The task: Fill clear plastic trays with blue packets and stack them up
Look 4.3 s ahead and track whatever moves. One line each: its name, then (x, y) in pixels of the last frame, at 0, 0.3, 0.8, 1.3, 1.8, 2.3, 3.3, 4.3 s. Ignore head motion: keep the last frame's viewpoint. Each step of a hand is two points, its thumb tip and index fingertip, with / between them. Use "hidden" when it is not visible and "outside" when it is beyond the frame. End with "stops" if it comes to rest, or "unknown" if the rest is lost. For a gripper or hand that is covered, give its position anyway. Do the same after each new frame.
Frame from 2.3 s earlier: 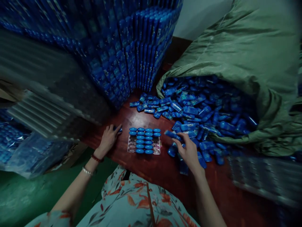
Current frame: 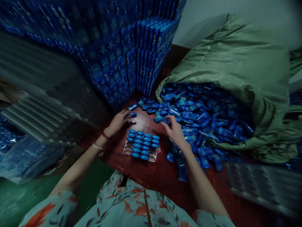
blue packet: (132, 115) (117, 144) (129, 139) (129, 140) (129, 140) (129, 140) hidden hidden
blue packet: (161, 120) (165, 151) (154, 146) stops
blue packet: (134, 107) (134, 107) (134, 107) (134, 107) (134, 111) (119, 150) (129, 147) (129, 147)
blue packet: hidden (157, 119) (157, 119) (157, 119) (157, 120) (163, 154) (154, 155) (154, 155)
blue packet: hidden hidden hidden hidden hidden hidden (168, 123) (155, 162)
left hand: (130, 116)/(132, 114) (116, 144)/(114, 140) (126, 149)/(132, 146) (125, 132)/(130, 129) (135, 114)/(133, 110) (116, 150)/(115, 146) (141, 123)/(142, 124) (114, 152)/(112, 148)
right hand: (163, 124)/(163, 118) (169, 153)/(169, 147) (160, 153)/(153, 149) (157, 148)/(152, 145) (158, 123)/(153, 120) (167, 160)/(163, 152) (173, 127)/(167, 123) (159, 165)/(152, 160)

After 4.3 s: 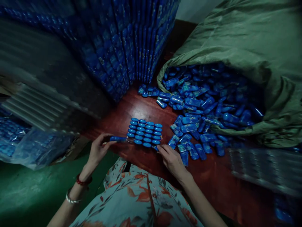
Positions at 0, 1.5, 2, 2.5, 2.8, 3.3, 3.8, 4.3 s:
clear plastic tray of blue packets: (144, 134) (144, 133) (151, 111) outside outside outside stops
blue packet: hidden hidden hidden hidden hidden hidden (138, 102) (133, 112)
blue packet: hidden hidden hidden hidden hidden hidden (151, 100) (147, 110)
blue packet: hidden hidden hidden hidden hidden hidden (153, 110) (150, 120)
left hand: (116, 139)/(113, 135) (129, 138)/(121, 126) (146, 113)/(131, 99) (139, 1)/outside (158, 42)/(152, 5) (141, 93)/(142, 88) (149, 108)/(152, 102) (140, 135)/(132, 119)
right hand: (161, 151)/(154, 146) (167, 125)/(169, 113) (161, 106)/(167, 94) outside outside (163, 74)/(161, 75) (152, 116)/(156, 107) (174, 136)/(175, 128)

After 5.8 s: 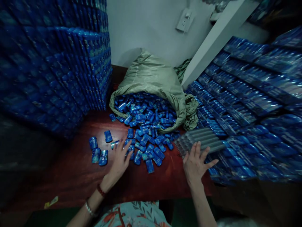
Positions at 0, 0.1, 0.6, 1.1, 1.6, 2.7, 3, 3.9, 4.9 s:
clear plastic tray: hidden hidden hidden (189, 144) (123, 189) (98, 178) stops
blue packet: (103, 158) (103, 158) (103, 158) (103, 158) (103, 158) (103, 156) (106, 151) (100, 168) (100, 165)
blue packet: (115, 144) (115, 144) (115, 144) (115, 144) (115, 144) (123, 154) (124, 164) (116, 165) (111, 163)
left hand: (130, 150)/(132, 141) (147, 152)/(151, 144) (193, 140)/(189, 139) (182, 143)/(182, 141) (96, 212)/(106, 209) (103, 160)/(106, 150) (107, 157)/(108, 147) (90, 178)/(100, 167) (101, 171)/(107, 163)
right hand: (187, 153)/(197, 142) (187, 153)/(196, 142) (188, 155)/(189, 145) (192, 152)/(205, 145) (145, 154)/(141, 147) (124, 153)/(123, 150) (122, 166)/(122, 161) (117, 166)/(118, 165) (113, 165)/(113, 162)

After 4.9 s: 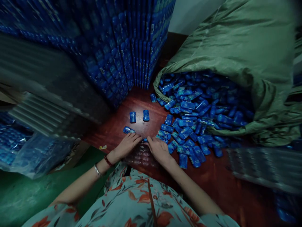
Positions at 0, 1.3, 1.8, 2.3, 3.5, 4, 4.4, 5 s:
blue packet: (133, 117) (133, 117) (133, 117) (133, 117) (134, 142) (138, 141) (137, 142) (142, 140)
blue packet: (146, 115) (136, 142) (139, 141) (138, 137) (138, 138) (138, 138) (138, 138) hidden
left hand: (137, 143)/(143, 139) (132, 147)/(138, 141) (135, 146)/(142, 142) (136, 136)/(139, 133) (130, 146)/(134, 143) (136, 148)/(141, 146) (134, 145)/(142, 140) (163, 125)/(165, 124)
right hand: (148, 143)/(147, 140) (156, 150)/(149, 145) (152, 146)/(148, 144) (159, 143)/(156, 138) (151, 149)/(145, 144) (146, 146)/(142, 144) (164, 136)/(164, 131) (164, 135)/(167, 132)

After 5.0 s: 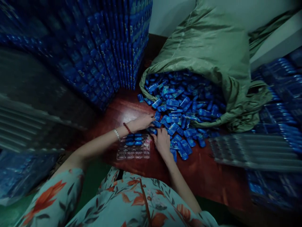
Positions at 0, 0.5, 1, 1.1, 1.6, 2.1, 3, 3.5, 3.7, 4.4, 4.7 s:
blue packet: (156, 117) (136, 121) (127, 150) (128, 149) (129, 144) (129, 143) hidden hidden hidden hidden hidden
blue packet: (152, 131) (153, 148) (138, 149) (138, 148) (138, 145) (137, 145) hidden hidden hidden hidden hidden
blue packet: hidden hidden hidden hidden hidden hidden (130, 150) (131, 145) stops
blue packet: hidden hidden hidden hidden hidden (173, 144) (137, 150) (139, 145) stops
blue packet: hidden hidden (172, 156) (172, 156) (172, 156) (172, 156) (172, 156) (172, 156) (171, 158) (166, 163) (125, 159)
blue packet: hidden hidden hidden hidden hidden hidden (183, 155) (183, 155) (183, 155) (175, 152) (151, 156)
left hand: (152, 124)/(154, 122) (135, 121)/(137, 120) (120, 154)/(125, 149) (122, 154)/(129, 148) (127, 150)/(135, 145) (162, 145)/(163, 140) (125, 156)/(132, 151) (128, 150)/(134, 145) (134, 154)/(141, 150) (164, 163)/(166, 158) (125, 162)/(126, 156)
right hand: (153, 133)/(156, 130) (157, 150)/(155, 144) (142, 149)/(138, 148) (142, 150)/(138, 149) (143, 149)/(138, 143) (174, 145)/(175, 143) (141, 152)/(137, 151) (140, 151)/(135, 145) (170, 152)/(167, 145) (181, 157)/(178, 151) (158, 157)/(156, 150)

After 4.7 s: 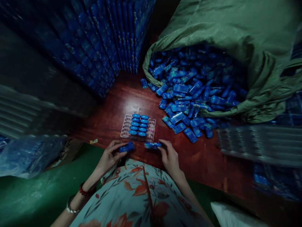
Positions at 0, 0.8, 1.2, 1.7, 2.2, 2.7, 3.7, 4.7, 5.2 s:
blue packet: (126, 148) (132, 138) (132, 134) (133, 133) stops
blue packet: (153, 145) (140, 138) (141, 134) (138, 134) (140, 133) stops
blue packet: hidden hidden hidden hidden (168, 122) (174, 124) (121, 112) (127, 113) (129, 110)
blue packet: hidden hidden hidden hidden hidden (189, 121) (153, 113) stops
left hand: (126, 150)/(128, 144) (125, 144)/(135, 139) (130, 140)/(138, 137) (135, 126)/(138, 115) (159, 134)/(164, 130) (171, 129)/(174, 126) (119, 112)/(121, 110) (121, 114)/(128, 115) (127, 112)/(130, 108)
right hand: (161, 146)/(159, 140) (146, 143)/(139, 140) (144, 142)/(136, 140) (140, 135)/(138, 134) (183, 125)/(174, 115) (187, 123)/(192, 116) (152, 113)/(155, 112) (155, 110)/(154, 111) (156, 115)/(157, 111)

